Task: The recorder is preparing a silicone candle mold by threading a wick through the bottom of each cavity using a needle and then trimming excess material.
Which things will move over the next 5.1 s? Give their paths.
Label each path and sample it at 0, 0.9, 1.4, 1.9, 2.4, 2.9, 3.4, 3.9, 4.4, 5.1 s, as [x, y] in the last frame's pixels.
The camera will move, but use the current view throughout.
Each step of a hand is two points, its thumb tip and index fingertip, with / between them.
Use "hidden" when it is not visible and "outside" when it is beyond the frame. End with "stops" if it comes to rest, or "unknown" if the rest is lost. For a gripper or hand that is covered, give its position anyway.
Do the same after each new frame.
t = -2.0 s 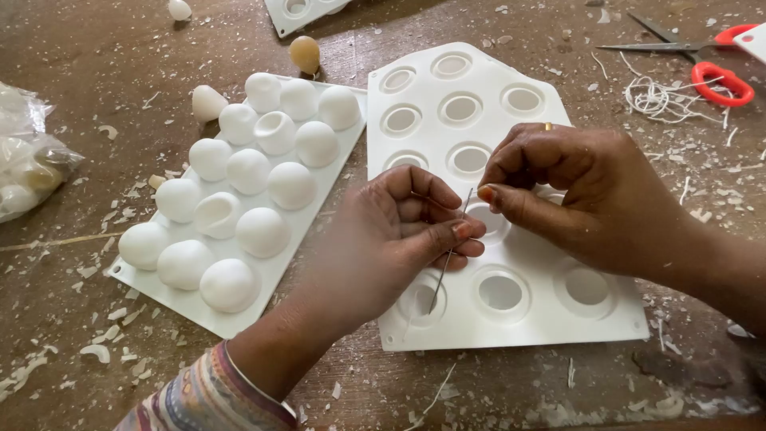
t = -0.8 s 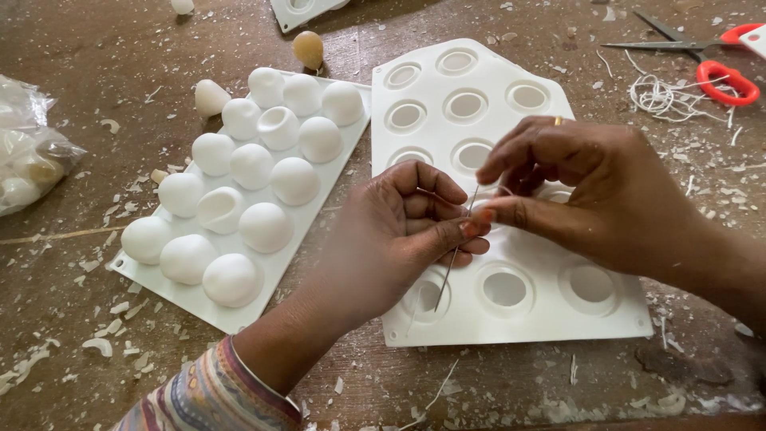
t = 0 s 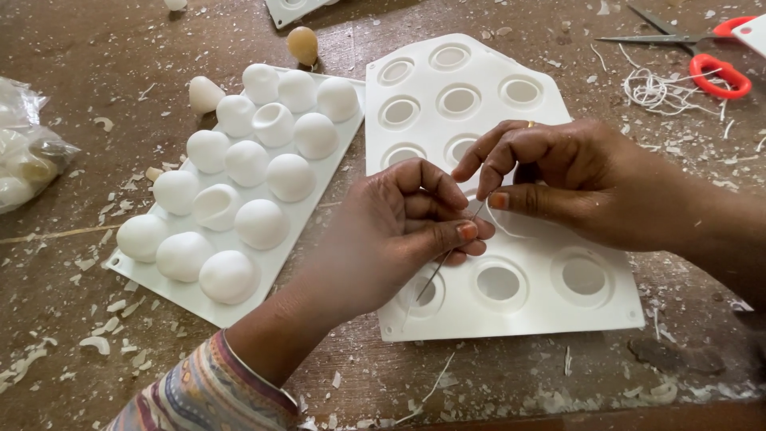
white silicone mold with pointed berry-shaped cavities: [486, 189] [486, 189] [486, 189] [486, 189] [486, 188] [512, 214] [542, 232] [529, 225] [488, 211] [504, 175]
long metal needle: [450, 249] [452, 247] [467, 201] [474, 202] [483, 159] [570, 269] [579, 172] [593, 92] [568, 148] [535, 217]
short white wick: [493, 218] [493, 197] [487, 195] [530, 194] [565, 107] [614, 151] [707, 75] [688, 82] [657, 140] [618, 212]
left hand: [469, 225]/[460, 209] [466, 231]/[459, 212] [464, 227]/[453, 204] [479, 230]/[474, 180] [414, 208]/[356, 132] [432, 264]/[458, 231] [399, 298]/[428, 220] [454, 285]/[470, 228] [456, 236]/[436, 266] [424, 218]/[441, 202]
right hand: [503, 206]/[491, 204] [505, 207]/[478, 199] [516, 217]/[506, 212] [498, 223]/[490, 213] [554, 112]/[540, 135] [601, 177]/[623, 205] [675, 96]/[668, 135] [689, 41]/[665, 78] [604, 353]/[583, 376] [612, 192]/[571, 203]

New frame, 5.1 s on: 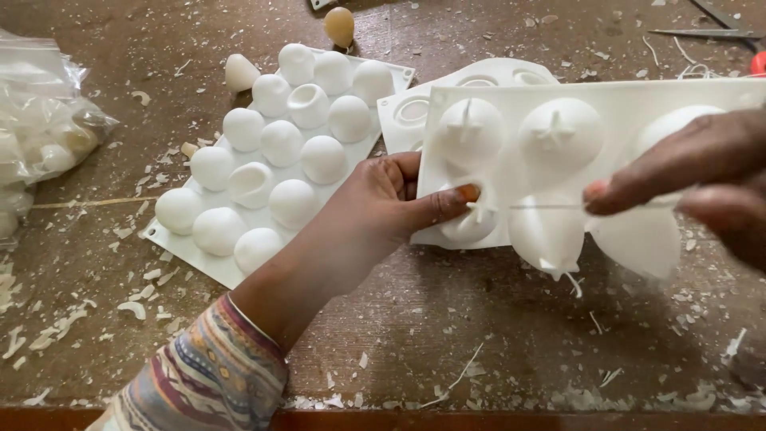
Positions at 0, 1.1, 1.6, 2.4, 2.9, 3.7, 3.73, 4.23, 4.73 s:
white silicone mold with pointed berry-shaped cavities: [551, 162] [565, 157] [566, 155] [559, 167] [560, 169] [568, 170] [570, 170] [580, 171] [576, 206]
long metal needle: [574, 207] [552, 242] [535, 241] [534, 271] [551, 276] [518, 270] [517, 269] [519, 230] [521, 189]
short white wick: [664, 205] [626, 263] [734, 324] [584, 316] hidden hidden hidden hidden [499, 326]
left hand: [468, 200]/[481, 187] [464, 179]/[480, 182] [466, 178]/[481, 184] [490, 193]/[487, 218] [494, 192]/[485, 222] [495, 199]/[485, 219] [497, 201]/[487, 218] [502, 204]/[496, 202] [530, 241]/[542, 212]
right hand: [660, 185]/[613, 194] [624, 269]/[610, 276] [592, 266]/[587, 274] [576, 331]/[582, 315] [612, 332]/[610, 313] [552, 366]/[538, 331] [556, 372]/[532, 330] [516, 329]/[500, 272] [681, 132]/[643, 121]

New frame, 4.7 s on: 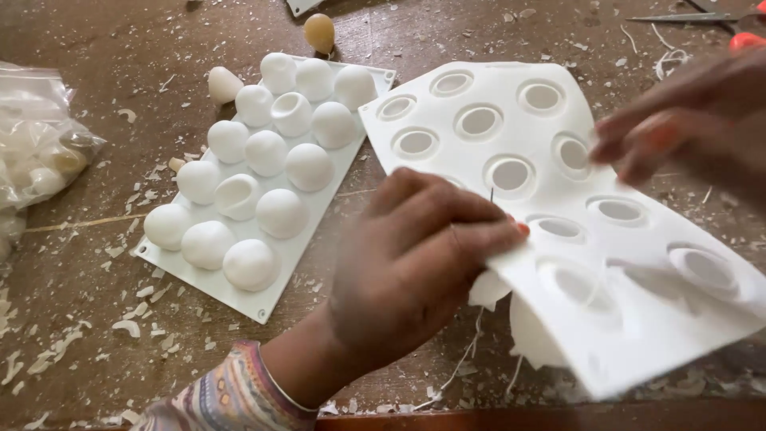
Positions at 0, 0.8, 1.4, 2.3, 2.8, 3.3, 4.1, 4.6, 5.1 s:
white silicone mold with pointed berry-shaped cavities: [545, 210] [541, 227] [535, 230] [547, 245] [532, 230] [475, 214] stops
long metal needle: [492, 195] [522, 183] [523, 170] [610, 95] [659, 64] [680, 47] [549, 94] [469, 123] [477, 130]
left hand: [503, 246]/[513, 217] [507, 246]/[511, 222] [503, 240]/[501, 217] [465, 378]/[483, 305] [424, 201]/[405, 220] [374, 168]/[357, 192] [532, 171]/[537, 162] [471, 122]/[479, 110] [477, 131]/[485, 119]
right hand: [651, 129]/[616, 120] [539, 172]/[521, 188] [541, 147]/[530, 158] [674, 39]/[638, 63] [671, 10]/[650, 33] [712, 10]/outside [658, 52]/[652, 55] [681, 84]/[675, 78] [676, 73]/[688, 73]

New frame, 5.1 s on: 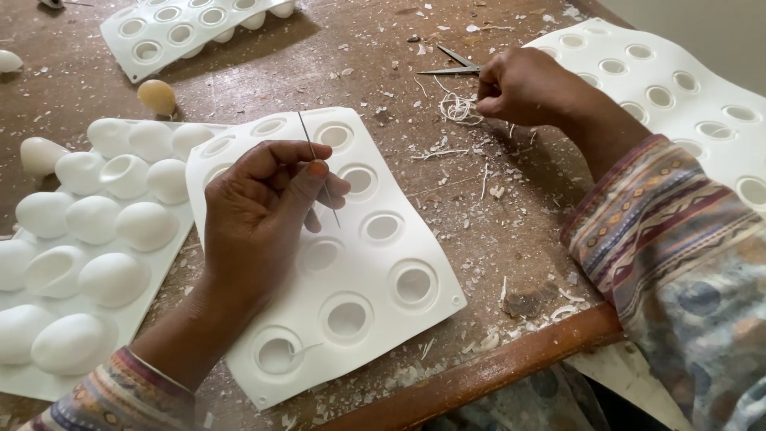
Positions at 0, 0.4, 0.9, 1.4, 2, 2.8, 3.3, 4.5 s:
long metal needle: [318, 168] [319, 168] [323, 189] [352, 198] [342, 196] [364, 201] [367, 202] [372, 205]
short white wick: hidden [495, 64] [414, 148] [384, 184] [362, 190] [402, 162] [414, 177] [385, 150]
tangled bunch of white wicks: [461, 109] [477, 100] [484, 98] [496, 96] stops
left hand: [317, 169]/[324, 159] [319, 169]/[325, 157] [323, 172]/[324, 137] [369, 194]/[369, 188] [356, 184]/[356, 185] [374, 204]/[383, 187] [376, 208]/[385, 195] [381, 218]/[388, 204]
right hand: [480, 112]/[488, 111] [498, 52]/[503, 51] [436, 147]/[428, 149] [411, 184]/[397, 185] [371, 179]/[357, 156] [395, 144]/[392, 144] [389, 151]/[388, 154] [393, 150]/[391, 153]

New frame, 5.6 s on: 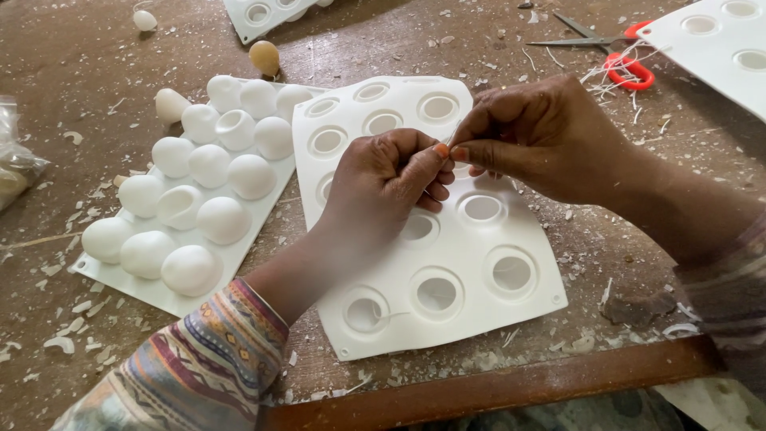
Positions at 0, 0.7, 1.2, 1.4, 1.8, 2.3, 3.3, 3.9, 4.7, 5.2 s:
long metal needle: [440, 162] [450, 148] [451, 150] [451, 151] [454, 152] [452, 154] [460, 151] [464, 149] [459, 124] [458, 126]
short white wick: [452, 152] [484, 110] [475, 124] [473, 124] [473, 127] [473, 127] [488, 145] [486, 123] [498, 110] [494, 122]
left hand: [438, 149]/[447, 169] [449, 157]/[460, 171] [454, 167]/[459, 174] [456, 168]/[457, 179] [458, 171]/[454, 179] [456, 173]/[454, 177] [460, 169]/[469, 173] [461, 168]/[468, 173] [388, 96]/[397, 95] [361, 144]/[312, 113]
right hand: [461, 155]/[456, 151] [496, 109]/[492, 107] [483, 126]/[483, 116] [482, 129]/[485, 122] [481, 130]/[484, 121] [481, 132]/[485, 125] [488, 146]/[468, 134] [503, 132]/[493, 125] [516, 105]/[509, 116] [508, 111]/[494, 122]

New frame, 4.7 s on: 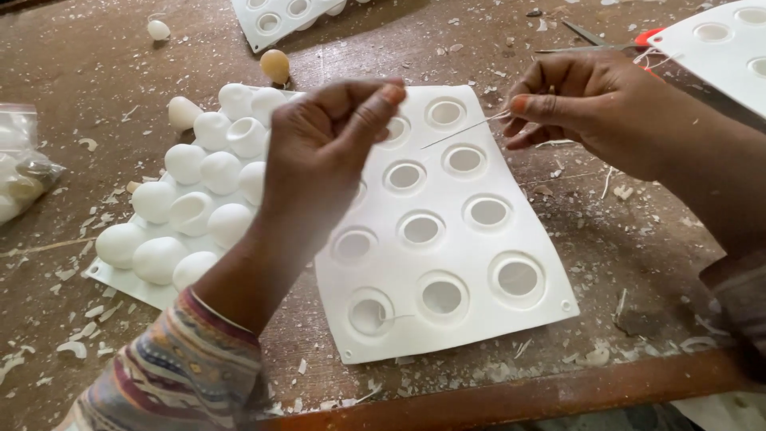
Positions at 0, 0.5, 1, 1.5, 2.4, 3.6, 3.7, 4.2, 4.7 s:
white silicone mold with pointed berry-shaped cavities: [424, 215] [430, 215] [426, 160] [416, 191] [370, 199] stops
long metal needle: [464, 129] [463, 132] [504, 115] [467, 136] [467, 145] [465, 135] [462, 137] [449, 152] [448, 152]
short white wick: [503, 115] [499, 128] [535, 108] [507, 125] [509, 124] [537, 116] [537, 117] [486, 150] [505, 152]
left hand: [392, 103]/[402, 102] [366, 150]/[319, 120] [364, 120]/[306, 52] [382, 150]/[352, 89] [367, 172]/[367, 134] [380, 173]/[373, 132] stops
right hand: [521, 110]/[514, 121] [513, 116]/[500, 127] [558, 86]/[546, 104] [526, 110]/[516, 126] [538, 98]/[545, 112] [532, 101]/[546, 114] [529, 102]/[546, 118] [496, 144]/[521, 152] [479, 155]/[493, 157]

